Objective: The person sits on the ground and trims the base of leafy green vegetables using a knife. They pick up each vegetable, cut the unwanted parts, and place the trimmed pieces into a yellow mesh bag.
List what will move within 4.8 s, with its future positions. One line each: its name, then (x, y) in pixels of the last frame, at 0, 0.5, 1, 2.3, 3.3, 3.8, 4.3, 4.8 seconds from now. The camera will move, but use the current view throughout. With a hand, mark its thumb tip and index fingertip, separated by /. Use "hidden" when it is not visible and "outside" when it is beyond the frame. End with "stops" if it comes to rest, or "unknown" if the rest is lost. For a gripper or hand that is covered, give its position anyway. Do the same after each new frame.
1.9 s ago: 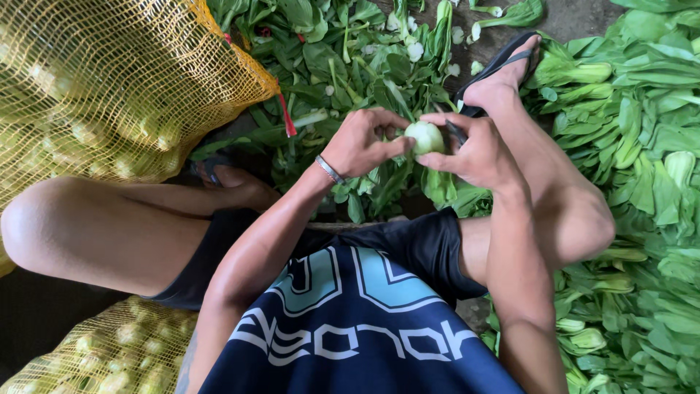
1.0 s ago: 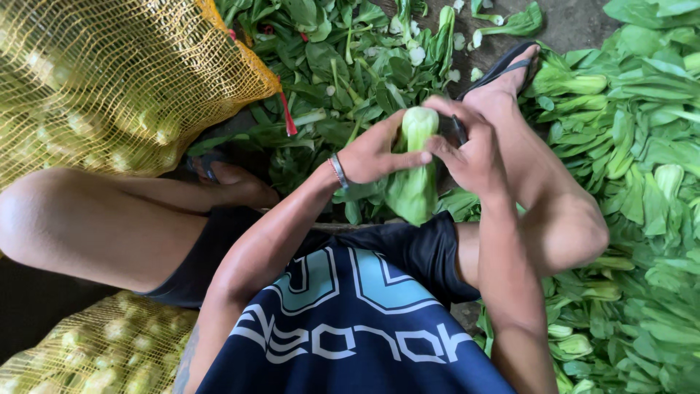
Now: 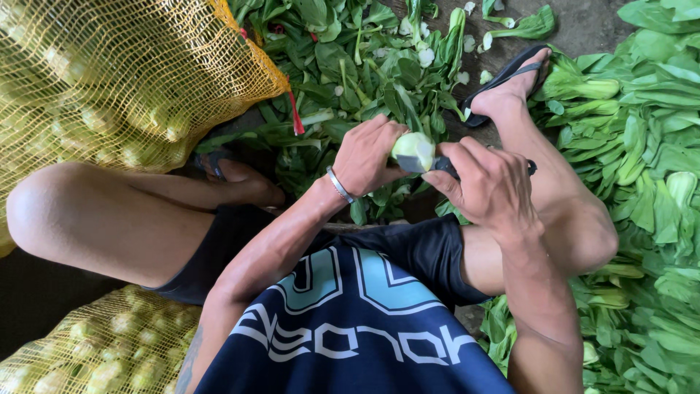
black-handled knife: (440, 164) (440, 166) (586, 145) hidden (406, 114) (401, 132) (423, 109) (445, 113)
bok choy head: (411, 151) (423, 172) hidden hidden hidden hidden hidden hidden
bok choy head: hidden hidden hidden outside (377, 101) (374, 120) (371, 130) (405, 115)
left hand: (409, 172)/(405, 132) (415, 195)/(414, 150) (385, 147)/(367, 109) outside/(400, 16) (384, 128)/(378, 100) (384, 143)/(373, 111) (378, 145)/(366, 123) (394, 138)/(401, 100)
right hand: (426, 176)/(445, 156) (418, 182)/(433, 152) (557, 113)/(557, 105) (404, 39)/(406, 19) (393, 121)/(408, 98) (390, 140)/(403, 112) (418, 117)/(425, 107) (403, 126)/(417, 102)

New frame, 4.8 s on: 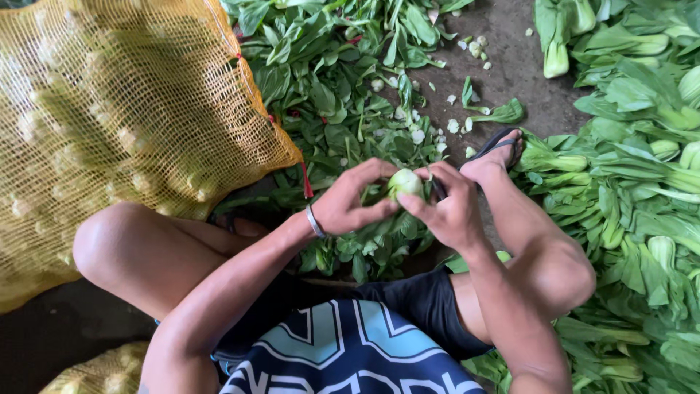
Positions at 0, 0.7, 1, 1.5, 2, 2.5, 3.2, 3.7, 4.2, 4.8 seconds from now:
black-handled knife: (437, 187) (453, 184) (496, 198) (561, 218) (567, 219) (567, 198) (469, 140) (439, 164) (431, 160) (437, 164)
yellow mesh bag of bok choy: (131, 126) (131, 126) (131, 126) (20, 207) (57, 174) (70, 172) (74, 166) stops
bok choy head: (404, 188) (430, 198) (527, 156) hidden hidden hidden hidden hidden hidden hidden
large bok choy head: hidden hidden hidden hidden hidden hidden (418, 150) (397, 191) (375, 164) (364, 170)
left hand: (395, 207)/(400, 176) (384, 185)/(389, 165) (361, 209)/(363, 173) (209, 134)/(194, 122) (257, 118)/(268, 84) (270, 102)/(265, 87) (375, 222)/(384, 187) (393, 228)/(398, 136) (397, 199)/(367, 128) (369, 195)/(372, 147)
right hand: (402, 197)/(414, 177) (427, 201)/(435, 177) (485, 163)/(495, 149) (601, 195)/(588, 207) (612, 187)/(588, 184) (568, 174)/(573, 154) (476, 134)/(436, 120) (403, 215)/(407, 150) (391, 172)/(406, 152) (415, 186)/(411, 164)

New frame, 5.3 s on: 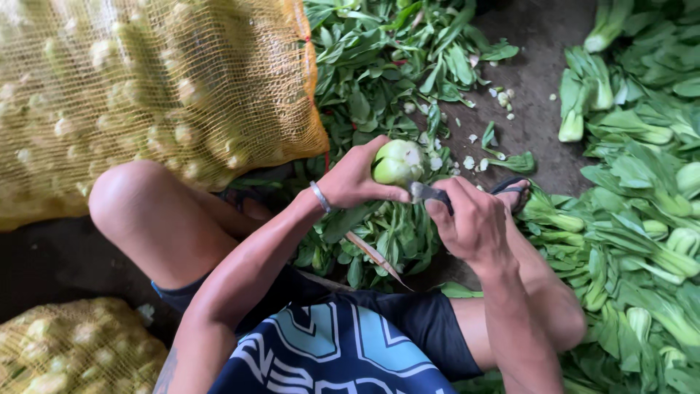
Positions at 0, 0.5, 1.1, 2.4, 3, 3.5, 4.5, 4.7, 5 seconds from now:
black-handled knife: (433, 195) (427, 205) (479, 212) (484, 190) (485, 190) (506, 189) (434, 210) (435, 213) (487, 198)
large bok choy head: (396, 166) (401, 188) (409, 212) (432, 206) (451, 191) (466, 211) (414, 192) (414, 195) (408, 200)
left hand: (405, 200)/(402, 152) (396, 218)/(402, 171) (412, 249)/(417, 197) (431, 186)/(436, 164) (424, 199)/(428, 174) (420, 233)/(435, 153) (414, 221)/(421, 178) (414, 227)/(422, 183) (409, 228)/(419, 183)
right hand: (427, 199)/(439, 189) (419, 210)/(445, 206) (461, 223)/(459, 197) (466, 217)/(456, 177) (444, 211)/(455, 173) (483, 225)/(473, 183) (424, 217)/(456, 212) (431, 211)/(462, 210) (478, 196)/(488, 197)

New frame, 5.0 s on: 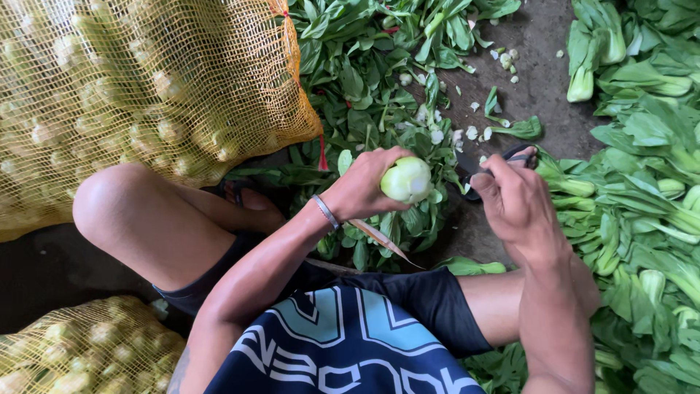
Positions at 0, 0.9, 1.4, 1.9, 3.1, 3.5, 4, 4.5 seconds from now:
black-handled knife: (487, 173) hidden hidden (549, 196) hidden hidden (426, 162) (529, 130)
yellow mesh bag of bok choy: (142, 93) (142, 93) outside (119, 77) (148, 82) stops
large leafy bok choy head: hidden hidden hidden hidden (363, 171) (363, 180) (388, 152) (473, 133)
left hand: (408, 209)/(415, 162) (369, 135)/(356, 93) outside (238, 30)/(230, 24) (331, 163)/(361, 160) (340, 173)/(358, 170) (361, 194)/(333, 208) (438, 191)/(447, 110)
right hand: (476, 172)/(488, 171) (460, 165)/(502, 149) (477, 142)/(518, 148) (522, 190)/(556, 161) (389, 181)/(396, 165) (371, 187)/(392, 166) (396, 166)/(415, 151) (483, 139)/(508, 116)

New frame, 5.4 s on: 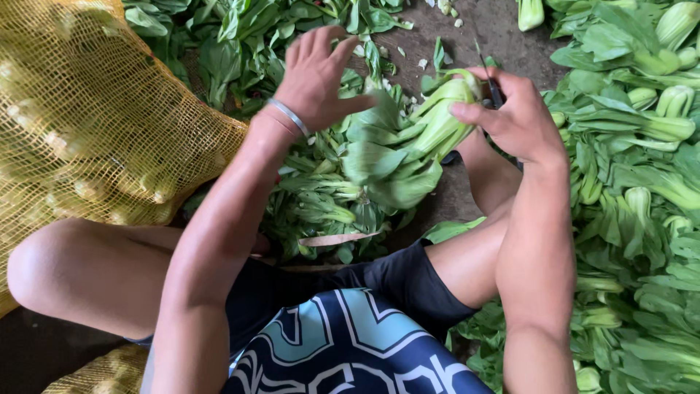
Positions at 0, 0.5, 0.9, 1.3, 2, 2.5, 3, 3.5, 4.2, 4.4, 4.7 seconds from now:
black-handled knife: (492, 88) (459, 130) (444, 121) (402, 149) (399, 156) (456, 133) (423, 149) (429, 142) (444, 116) (425, 131) (423, 133)
large leafy bok choy head: (421, 137) (391, 136) (355, 152) (363, 150) (371, 147) (384, 172) (383, 147) (381, 147) (364, 139) (385, 145) (397, 142)
left hand: (385, 107)/(369, 45) (402, 158)/(400, 102) (349, 122)/(373, 115) (378, 177)/(378, 119) (386, 191)/(377, 134) (390, 220)/(393, 143) (393, 189)/(372, 111) (384, 180)/(376, 114) (362, 161)/(378, 109) (372, 168)/(388, 115) (393, 166)/(403, 114)
right hand: (449, 110)/(454, 79) (441, 89)/(429, 92) (426, 120)/(435, 109) (399, 152)/(425, 154) (392, 161)/(426, 159) (427, 153)/(437, 133) (392, 164)/(406, 120) (399, 161)/(410, 138) (402, 130)/(419, 96) (380, 153)/(404, 97) (393, 150)/(401, 125)

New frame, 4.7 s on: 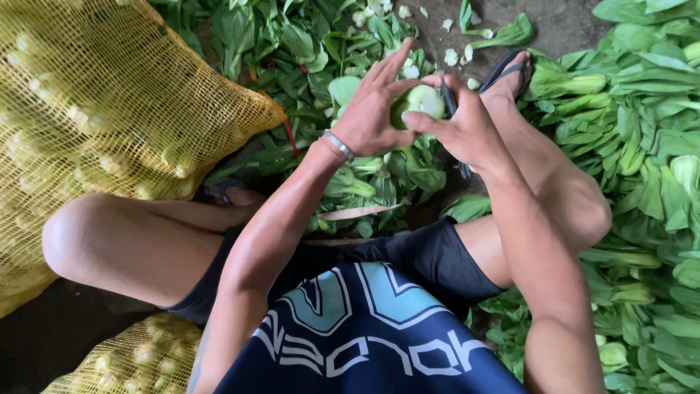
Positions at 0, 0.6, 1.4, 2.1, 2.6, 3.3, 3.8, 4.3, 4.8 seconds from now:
black-handled knife: (448, 98) (655, 133) (402, 125) (422, 106) (442, 109) (451, 100) (667, 162) (518, 96) (425, 123)
small bok choy head: hidden hidden (379, 118) (378, 131) (388, 106) (354, 96) hidden hidden hidden
small bok choy head: hidden hidden hidden hidden hidden hidden hidden (400, 155) (382, 107)
left hand: (415, 135)/(426, 78) (369, 173)/(367, 148) (394, 143)/(384, 116) (395, 154)/(387, 125) (400, 165)/(381, 83) (359, 118)/(356, 68) (376, 148)/(365, 123) (388, 160)/(393, 139) (397, 125)/(376, 94)
right hand: (415, 118)/(423, 90) (698, 106)/(694, 90) (409, 133)/(416, 106) (436, 108)/(445, 94) (404, 121)/(422, 99) (415, 123)/(435, 88) (664, 97)/(646, 81) (500, 104)/(490, 93) (429, 125)/(431, 116)

